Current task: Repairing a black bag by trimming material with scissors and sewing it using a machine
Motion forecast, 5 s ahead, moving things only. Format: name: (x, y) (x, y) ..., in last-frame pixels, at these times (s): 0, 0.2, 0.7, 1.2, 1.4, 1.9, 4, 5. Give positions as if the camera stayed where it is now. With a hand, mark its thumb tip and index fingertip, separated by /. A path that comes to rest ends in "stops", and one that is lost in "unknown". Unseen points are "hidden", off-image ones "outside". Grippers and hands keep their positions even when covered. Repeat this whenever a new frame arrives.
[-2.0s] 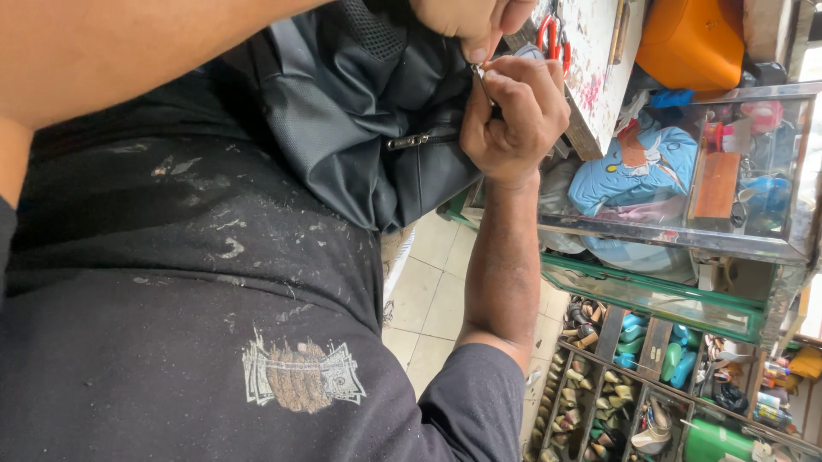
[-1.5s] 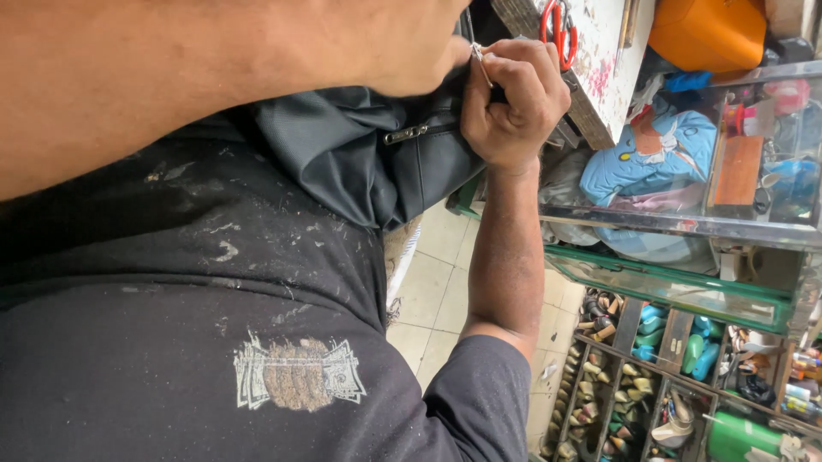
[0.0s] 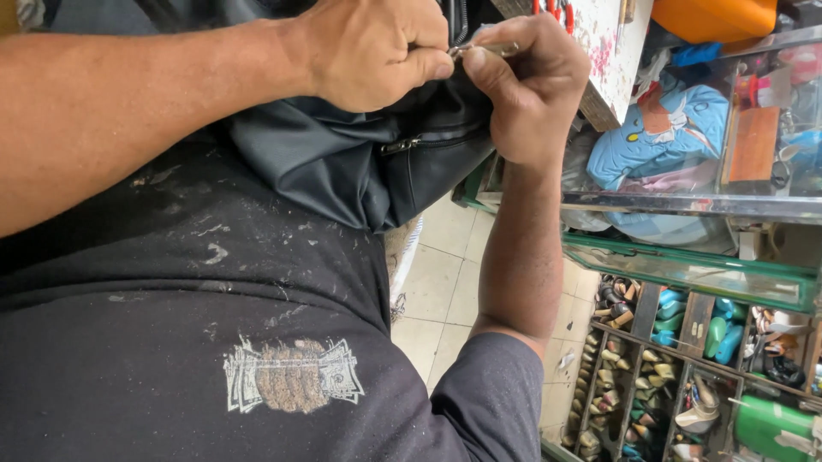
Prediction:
black leather backpack: (360, 128) (361, 126) (358, 122) (357, 113) (353, 114) (350, 119) (411, 22) (370, 64)
left hand: (452, 61)/(416, 71) (442, 62)/(406, 68) (436, 65)/(386, 60) (430, 53)/(390, 52) (433, 60)/(383, 56) (443, 102)/(410, 35) outside (398, 33)/(384, 44)
right hand: (468, 46)/(484, 50) (461, 34)/(484, 44) (481, 14)/(507, 32) outside (476, 0)/outside (447, 35)/(454, 5) (535, 87)/(598, 58) (489, 38)/(522, 59)

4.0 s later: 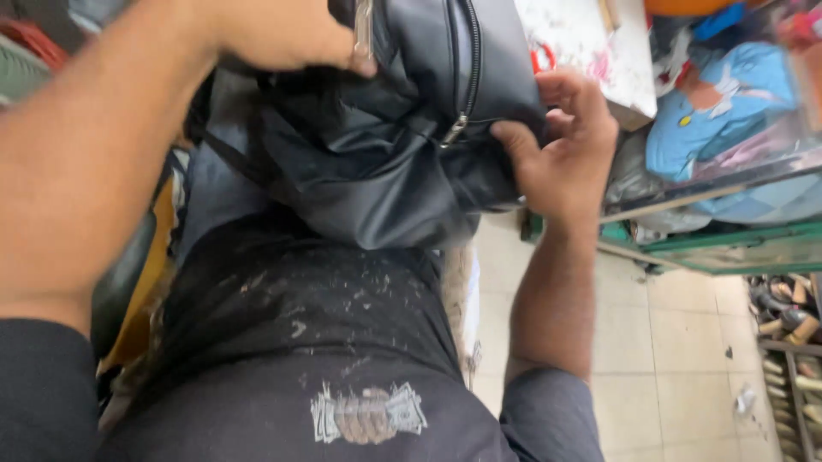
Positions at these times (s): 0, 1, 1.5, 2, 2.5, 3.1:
black leather backpack: (385, 115) (382, 151) (389, 132) (377, 54) (369, 58) (371, 63)
left hand: (372, 66)/(376, 54) (391, 123)/(384, 135) (386, 93)/(356, 83) (389, 53)/(387, 16) (385, 74)/(372, 37) (376, 82)/(374, 33)
right hand: (501, 123)/(540, 83) (474, 97)/(506, 102) (492, 77)/(512, 75) (390, 95)/(390, 82) (392, 89)/(387, 95) (389, 95)/(385, 99)

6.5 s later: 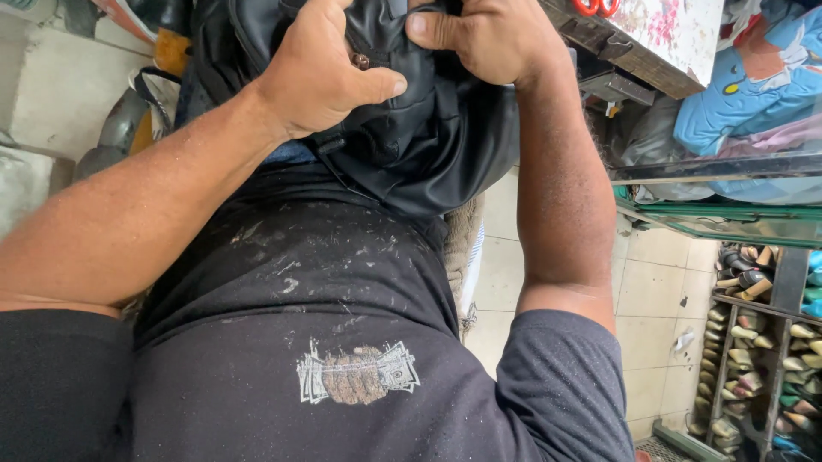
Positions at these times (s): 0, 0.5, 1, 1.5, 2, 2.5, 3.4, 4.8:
black leather backpack: (379, 103) (378, 110) (388, 104) (381, 105) (380, 109) (354, 109) (406, 108) (371, 108)
red-handled scissors: (593, 5) (593, 5) (593, 5) (593, 5) (593, 5) (593, 5) (593, 5) (453, 114)
left hand: (403, 80)/(399, 20) (403, 80)/(402, 1) (399, 108)/(413, 35) (397, 102)/(398, 28) (376, 78)/(311, 73) (400, 54)/(390, 38) (400, 60)/(413, 50) (388, 54)/(408, 41)

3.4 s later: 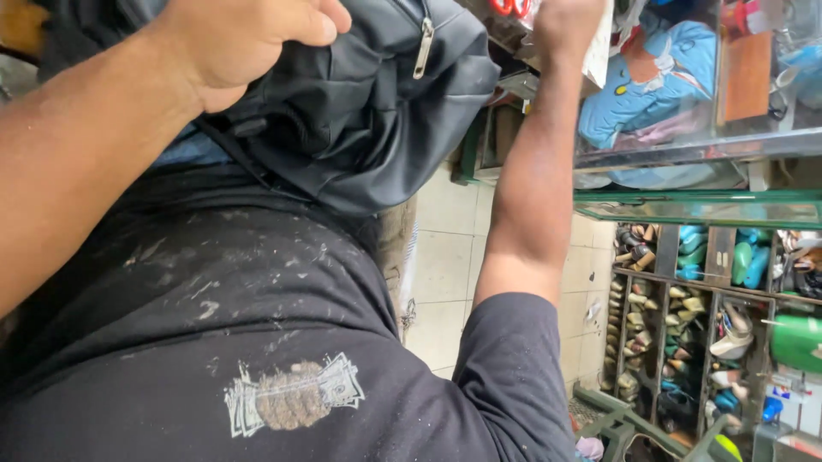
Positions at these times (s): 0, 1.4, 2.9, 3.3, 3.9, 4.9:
black leather backpack: (340, 90) (301, 88) (302, 107) (307, 58) outside outside
red-handled scissors: (511, 6) (393, 97) outside stops
left hand: (332, 35)/(346, 26) (318, 28)/(340, 15) (349, 70)/(327, 11) (348, 80)/(356, 36) (360, 88)/(371, 56) (322, 88)/(327, 67)
right hand: outside (377, 110)/(397, 81) (380, 9)/(395, 5) outside outside outside

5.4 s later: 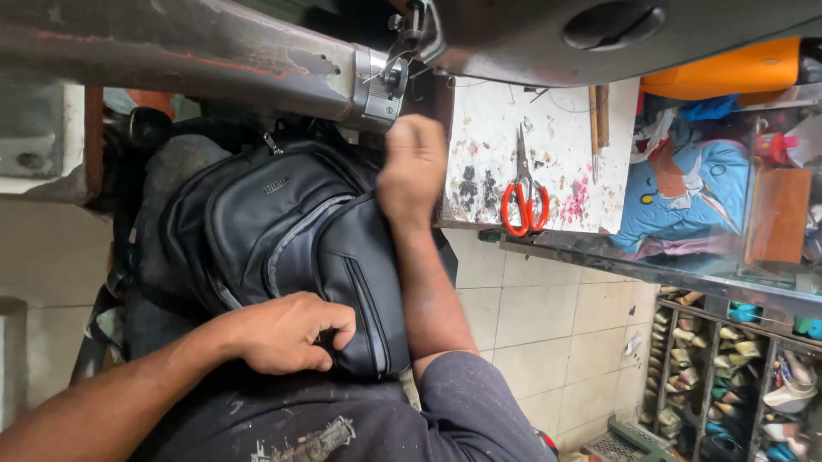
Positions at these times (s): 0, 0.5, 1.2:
right hand: (401, 123)/(395, 120) (471, 113)/(467, 127) (429, 79)/(450, 52)

